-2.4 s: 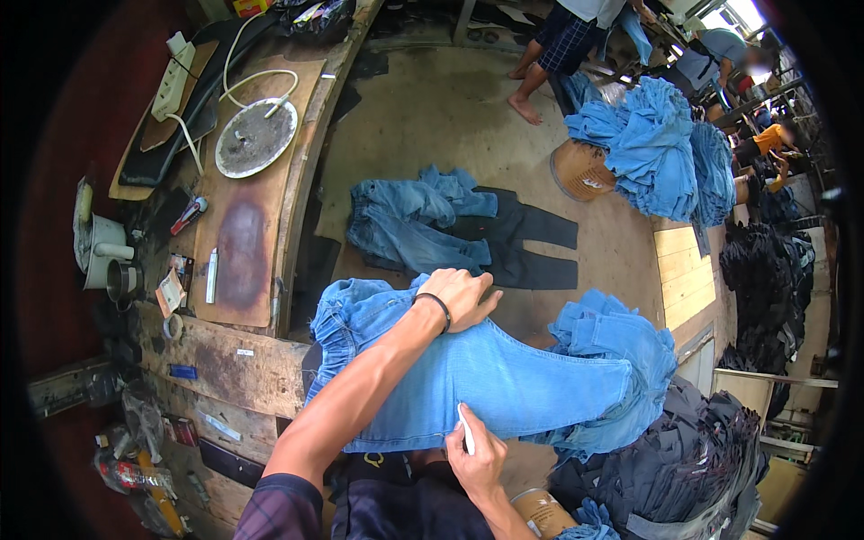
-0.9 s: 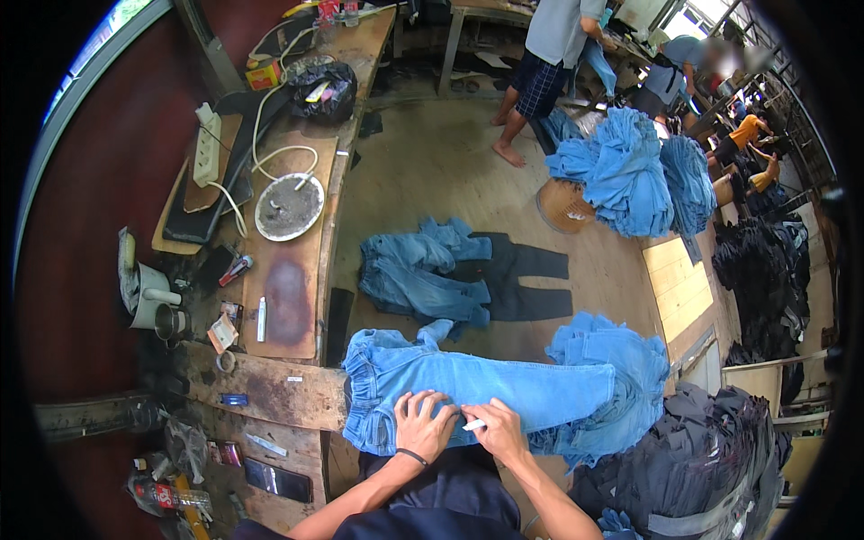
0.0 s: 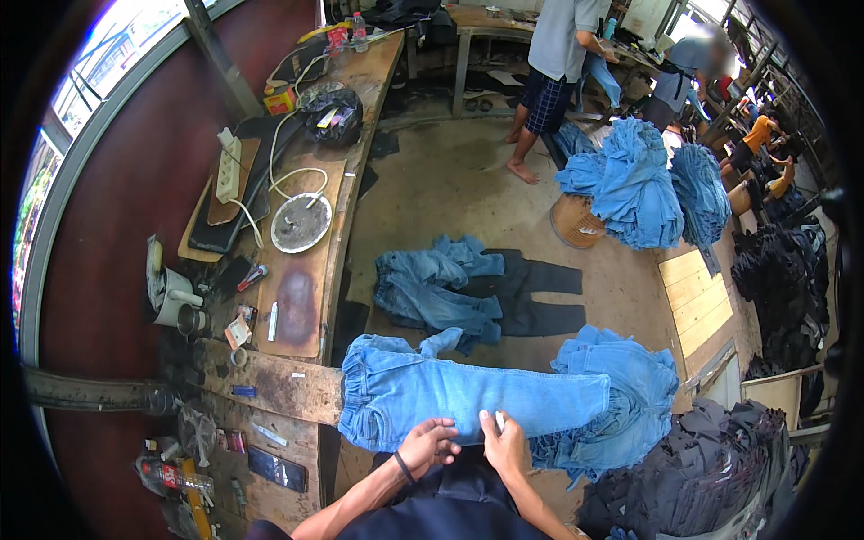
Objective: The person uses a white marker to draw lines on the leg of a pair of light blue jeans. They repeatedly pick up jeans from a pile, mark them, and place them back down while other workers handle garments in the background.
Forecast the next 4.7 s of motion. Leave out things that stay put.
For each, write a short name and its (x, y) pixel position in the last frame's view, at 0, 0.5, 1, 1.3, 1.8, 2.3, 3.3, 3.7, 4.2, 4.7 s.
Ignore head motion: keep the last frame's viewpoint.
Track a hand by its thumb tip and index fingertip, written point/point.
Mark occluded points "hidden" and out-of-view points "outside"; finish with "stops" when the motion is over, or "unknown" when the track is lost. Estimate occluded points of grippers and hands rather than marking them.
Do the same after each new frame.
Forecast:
white marker: (499, 420) (482, 431) (490, 431) (490, 429) (491, 440) (526, 407) (758, 362) (748, 353) (621, 348) (609, 393)
light blue jeans: (452, 397) (449, 396) (450, 394) (451, 393) (455, 391) (460, 392) (634, 382) (633, 354) (450, 297) (450, 297)
left hand: (449, 432)/(452, 424) (445, 441)/(449, 434) (441, 437)/(442, 440) (447, 440)/(448, 443) (437, 426)/(447, 413) (437, 398)/(438, 374) (595, 351)/(581, 345) (623, 321)/(610, 303) (423, 282)/(401, 273) (509, 377)/(501, 360)
right hand: (479, 415)/(484, 427) (469, 424)/(478, 440) (475, 424)/(481, 441) (476, 424)/(483, 443) (484, 433)/(491, 434) (520, 403)/(526, 403) (752, 353)/(756, 360) (742, 347)/(745, 356) (618, 342)/(620, 352) (608, 390)/(612, 391)

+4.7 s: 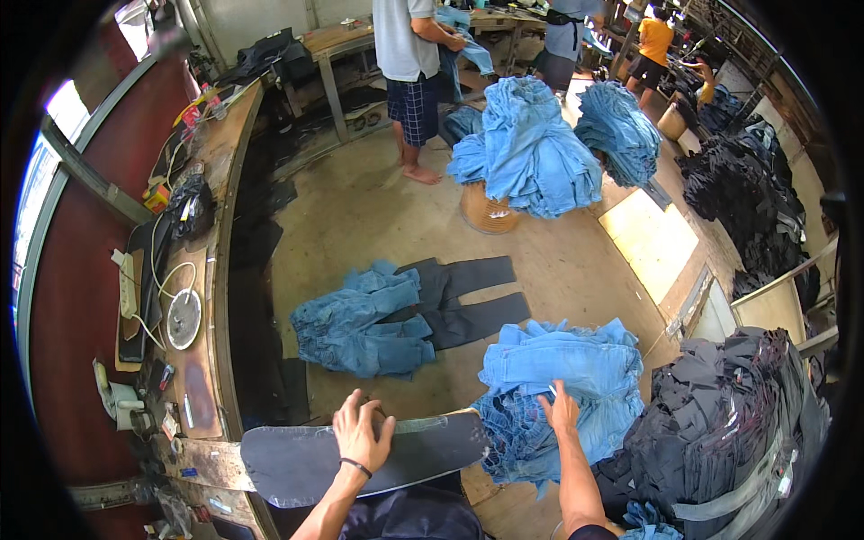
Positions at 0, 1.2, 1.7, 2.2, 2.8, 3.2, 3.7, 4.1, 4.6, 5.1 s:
white marker: (553, 390) (610, 441) (606, 446) (618, 434) (684, 412) (533, 497) (584, 430) (570, 441) (463, 380) (488, 410)
bundle of light blue jeans: (567, 378) (556, 386) (568, 392) (568, 390) (630, 354) (574, 379) (568, 374) stops
light blue jeans: hidden hidden hidden hidden hidden hidden (529, 426) (530, 412) (483, 430) (391, 457)
left hand: (392, 422)/(379, 405) (439, 461)/(442, 446) (579, 448)/(581, 435) (557, 443)/(557, 424) (601, 390)/(639, 359) (521, 374)/(551, 349) (510, 482)/(519, 462) (538, 488)/(511, 463) (476, 471)/(456, 478) (313, 498)/(299, 502)
right hand: (551, 389)/(557, 387) (605, 423)/(599, 435) (613, 427)/(599, 431) (616, 415)/(618, 417) (689, 380)/(690, 383) (533, 470)/(531, 467) (574, 437)/(580, 425) (553, 440)/(558, 448) (463, 391)/(474, 383) (466, 415)/(475, 405)

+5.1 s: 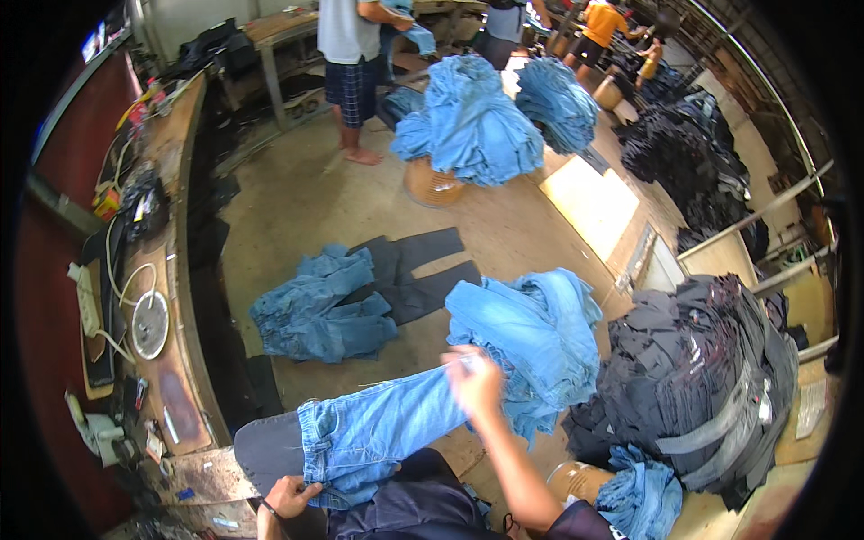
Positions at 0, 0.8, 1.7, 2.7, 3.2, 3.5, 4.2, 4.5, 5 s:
white marker: (471, 363) (569, 362) (559, 366) (528, 361) (455, 399) (443, 418) (422, 420) (392, 437) (365, 438)
light blue jeans: (385, 429) (376, 424) (377, 425) (396, 420) (385, 425) (389, 420) (372, 426) (368, 425) (364, 426)
left hand: (318, 489)/(304, 497) (307, 485)/(309, 493) (306, 486)/(307, 492) (341, 436)/(350, 439) (350, 438)/(368, 440) (350, 442)/(360, 434) (372, 452)/(346, 412) (363, 413)/(349, 389) (356, 402)/(348, 413)
right hand: (452, 371)/(457, 361) (555, 376)/(563, 366) (544, 378)/(560, 367) (512, 357)/(522, 359) (433, 395)/(447, 384) (431, 415)/(439, 408) (402, 417)/(410, 411) (382, 437)/(383, 426) (361, 436)/(359, 417)

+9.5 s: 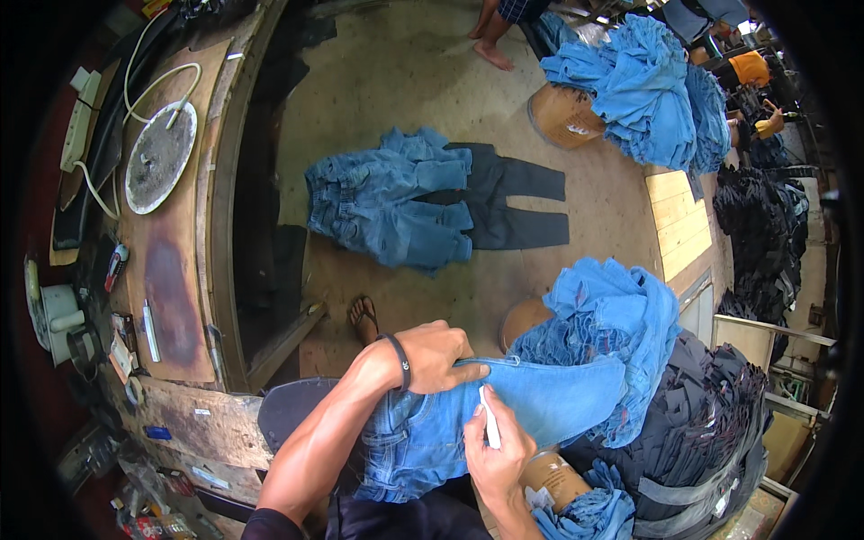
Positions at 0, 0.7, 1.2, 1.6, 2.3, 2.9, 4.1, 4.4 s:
white marker: (490, 417) (492, 420) (489, 423) (493, 443) (489, 432) (491, 432) (499, 428) (498, 423)
right hand: (480, 415)/(489, 392) (481, 418)/(491, 396) (477, 415)/(485, 393) (483, 436)/(494, 416) (480, 421)/(488, 399) stops

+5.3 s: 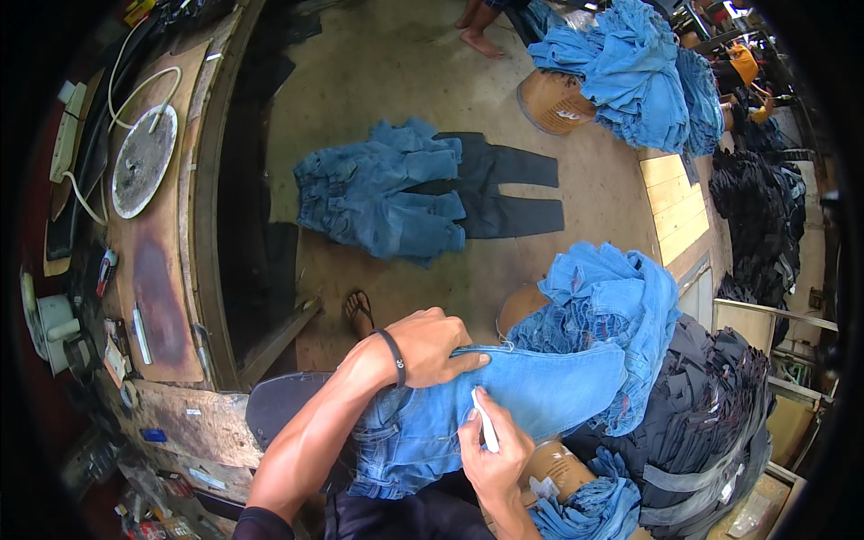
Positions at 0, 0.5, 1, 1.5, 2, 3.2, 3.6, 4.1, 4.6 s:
white marker: (486, 421) (578, 386) (577, 417) (534, 414) (530, 436) (537, 413) (538, 418) (534, 410) (537, 421)
light blue jeans: (466, 401) (501, 404) (509, 411) (482, 405) (486, 402) (481, 402) stops
left hand: (483, 362)/(449, 360) (488, 426)/(476, 375) (483, 398)/(478, 357) (541, 362)/(513, 356) (544, 348)/(505, 352) (541, 345)/(510, 349) (541, 346)/(511, 349) stops
right hand: (474, 414)/(483, 391) (573, 388)/(579, 377) (564, 414)/(573, 399) (525, 404)/(539, 383) (521, 424)/(533, 399) (531, 407)/(542, 386) (531, 411)/(542, 391) (526, 399)/(538, 378) (527, 413)/(539, 392)

